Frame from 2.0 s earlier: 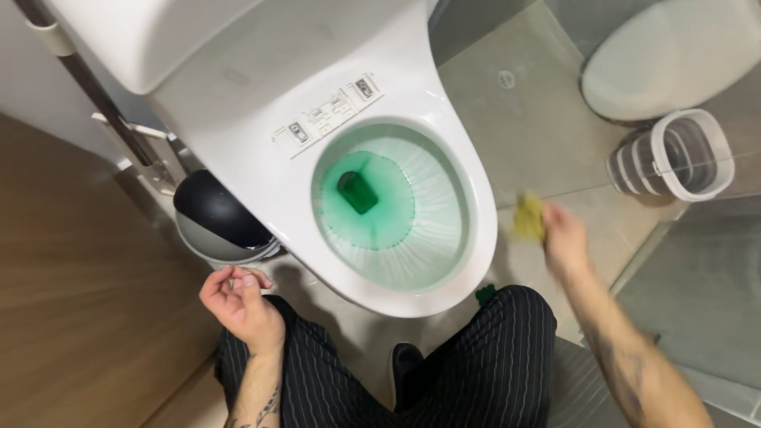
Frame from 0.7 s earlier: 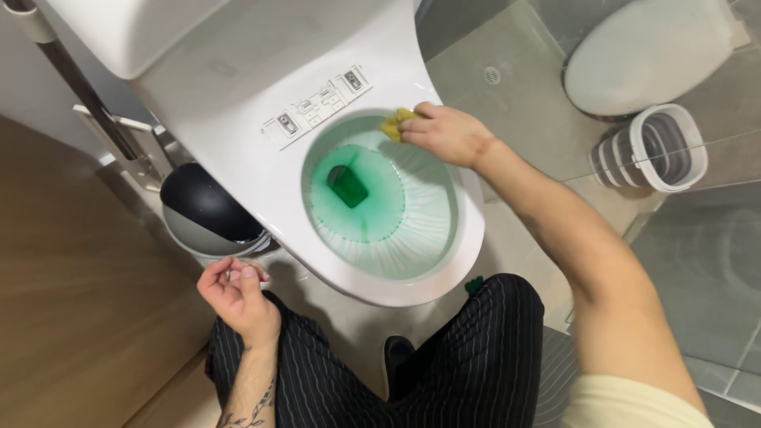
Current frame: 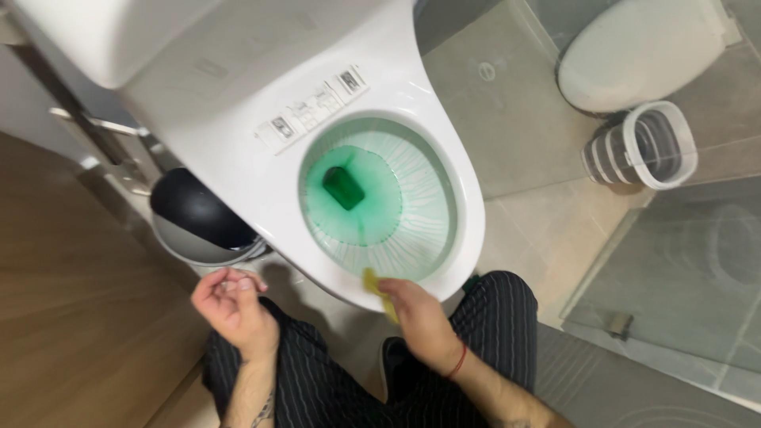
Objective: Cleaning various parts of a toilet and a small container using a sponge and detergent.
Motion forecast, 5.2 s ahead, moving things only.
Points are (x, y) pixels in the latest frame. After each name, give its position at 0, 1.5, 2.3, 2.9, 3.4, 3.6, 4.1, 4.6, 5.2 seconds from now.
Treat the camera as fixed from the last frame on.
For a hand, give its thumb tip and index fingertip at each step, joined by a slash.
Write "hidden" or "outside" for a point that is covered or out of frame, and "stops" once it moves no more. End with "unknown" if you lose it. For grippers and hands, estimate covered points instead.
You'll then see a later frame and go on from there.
yellow cleaning cloth: (379, 292) (332, 291) (408, 134) (411, 299) (311, 124) (296, 138) (265, 108) (283, 128) (314, 114)
left hand: (243, 278)/(220, 272) (241, 282)/(219, 274) (238, 287)/(215, 280) (238, 280)/(216, 273) (243, 269)/(221, 259) stops
right hand: (402, 300)/(390, 283) (349, 287)/(342, 287) (428, 146)/(417, 147) (437, 307)/(422, 297) (327, 129)/(317, 125) (312, 148)/(302, 146) (281, 129)/(276, 124) (297, 142)/(287, 134) (320, 104)/(307, 99)

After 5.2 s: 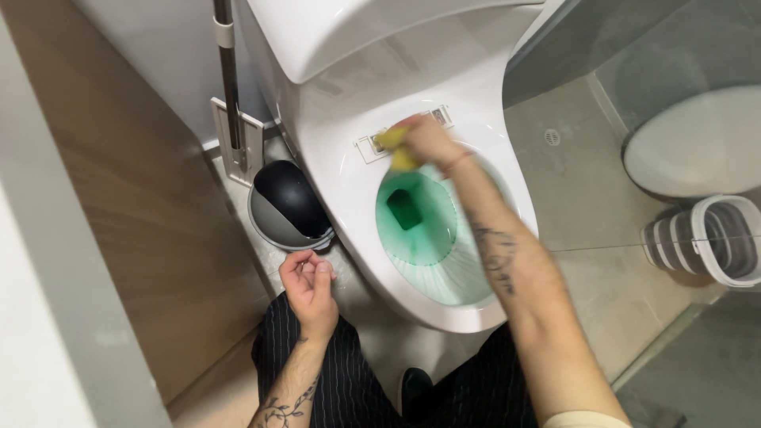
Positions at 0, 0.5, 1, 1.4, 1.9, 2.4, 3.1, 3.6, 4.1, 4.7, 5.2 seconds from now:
yellow cleaning cloth: (396, 146) (434, 126) (351, 190) (439, 286) (384, 192) (512, 278) outside outside outside outside outside
left hand: (325, 266)/(309, 251) (326, 265)/(309, 251) (325, 269)/(309, 254) (325, 269)/(308, 253) (327, 267)/(312, 253) (427, 267)/(422, 243) unknown
right hand: (403, 138)/(392, 133) (443, 131)/(435, 123) (367, 200)/(354, 185) (450, 278)/(421, 282) (390, 179)/(386, 180) (539, 278)/(509, 241) outside outside outside outside outside

